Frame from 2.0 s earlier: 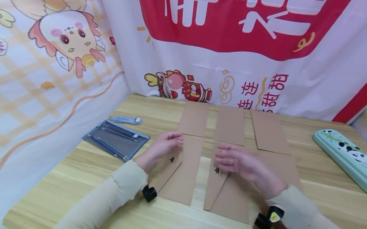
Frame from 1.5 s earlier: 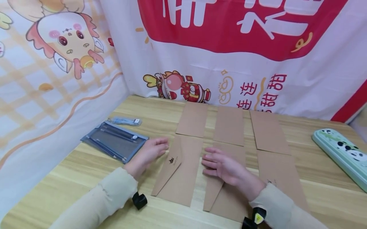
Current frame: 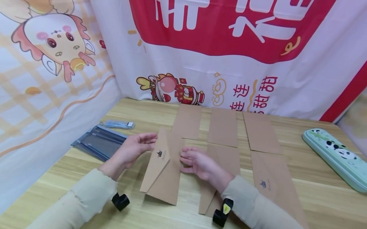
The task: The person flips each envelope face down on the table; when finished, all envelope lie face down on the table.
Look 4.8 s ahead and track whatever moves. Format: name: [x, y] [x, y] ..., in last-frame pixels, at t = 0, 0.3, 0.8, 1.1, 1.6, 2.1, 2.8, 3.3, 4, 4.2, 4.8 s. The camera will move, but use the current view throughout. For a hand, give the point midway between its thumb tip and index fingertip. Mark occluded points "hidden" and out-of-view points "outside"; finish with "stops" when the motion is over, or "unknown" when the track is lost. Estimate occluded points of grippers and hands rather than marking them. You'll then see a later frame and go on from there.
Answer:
brown kraft envelope: [165, 167] [168, 165] [177, 164] [180, 163] [181, 163] [180, 161] [185, 165] [187, 146] [179, 164] [176, 168] [174, 171]
left hand: [153, 140] [161, 136] [178, 134] [181, 133] [183, 134] [176, 133] [182, 137] [164, 138] [162, 156] [160, 160] [159, 162]
right hand: [180, 153] [180, 153] [180, 154] [185, 152] [178, 148] [171, 152] [183, 152] [200, 143] [192, 160] [190, 166] [189, 168]

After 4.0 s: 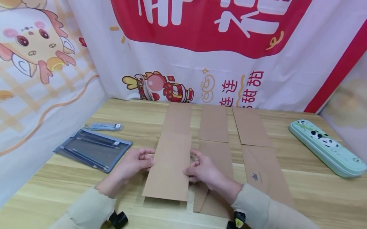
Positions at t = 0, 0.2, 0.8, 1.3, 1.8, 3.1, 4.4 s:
brown kraft envelope: [170, 164] [168, 169] stops
brown kraft envelope: [215, 176] [215, 176] [215, 176] [215, 176] [215, 176] [215, 176] [193, 176]
left hand: [152, 157] [151, 161] [150, 163] [151, 156] [169, 155] [194, 160] [175, 158]
right hand: [184, 159] [182, 165] [181, 168] [182, 166] [202, 161] [230, 165] [208, 165]

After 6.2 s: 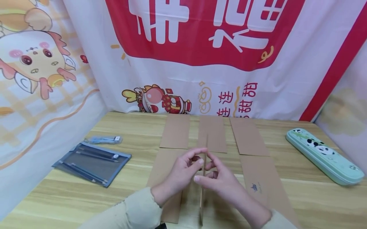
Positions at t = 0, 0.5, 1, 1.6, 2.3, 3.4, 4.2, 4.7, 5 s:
brown kraft envelope: [204, 179] [203, 177] [212, 170] [218, 162] [215, 177] [214, 187] stops
left hand: [203, 155] [200, 156] [201, 158] [197, 167] [192, 176] [193, 186] [204, 165] [229, 164] [235, 171]
right hand: [198, 163] [198, 165] [216, 159] [232, 159] [227, 175] [225, 190] [240, 173] [270, 172] [278, 174]

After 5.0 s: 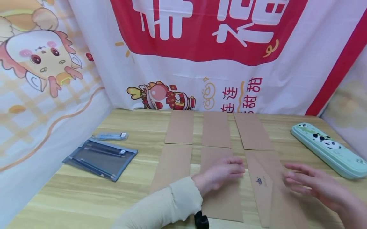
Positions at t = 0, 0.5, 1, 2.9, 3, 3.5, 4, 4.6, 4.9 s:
brown kraft envelope: [273, 186] [273, 186] [272, 185] [260, 180] [261, 179] [260, 179] [259, 178] [270, 172] [274, 163]
left hand: [240, 166] [249, 171] [248, 169] [261, 157] [261, 157] [261, 157] [252, 151] [249, 153] [243, 157]
right hand: [283, 169] [285, 170] [280, 172] [258, 169] [262, 165] [255, 166] [250, 165] [273, 156] [286, 152]

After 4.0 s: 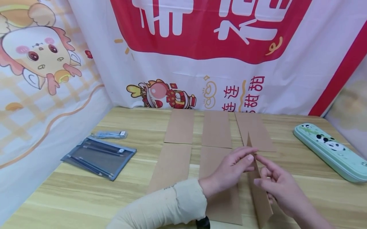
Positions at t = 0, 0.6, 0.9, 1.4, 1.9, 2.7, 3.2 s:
brown kraft envelope: [259, 181] [271, 175] [276, 166] [272, 163] [270, 177] [273, 187] [274, 187]
left hand: [252, 153] [250, 154] [243, 158] [243, 158] [245, 168] [249, 186] [251, 188]
right hand: [250, 167] [275, 158] [288, 155] [288, 154] [283, 173] [285, 186] [283, 187]

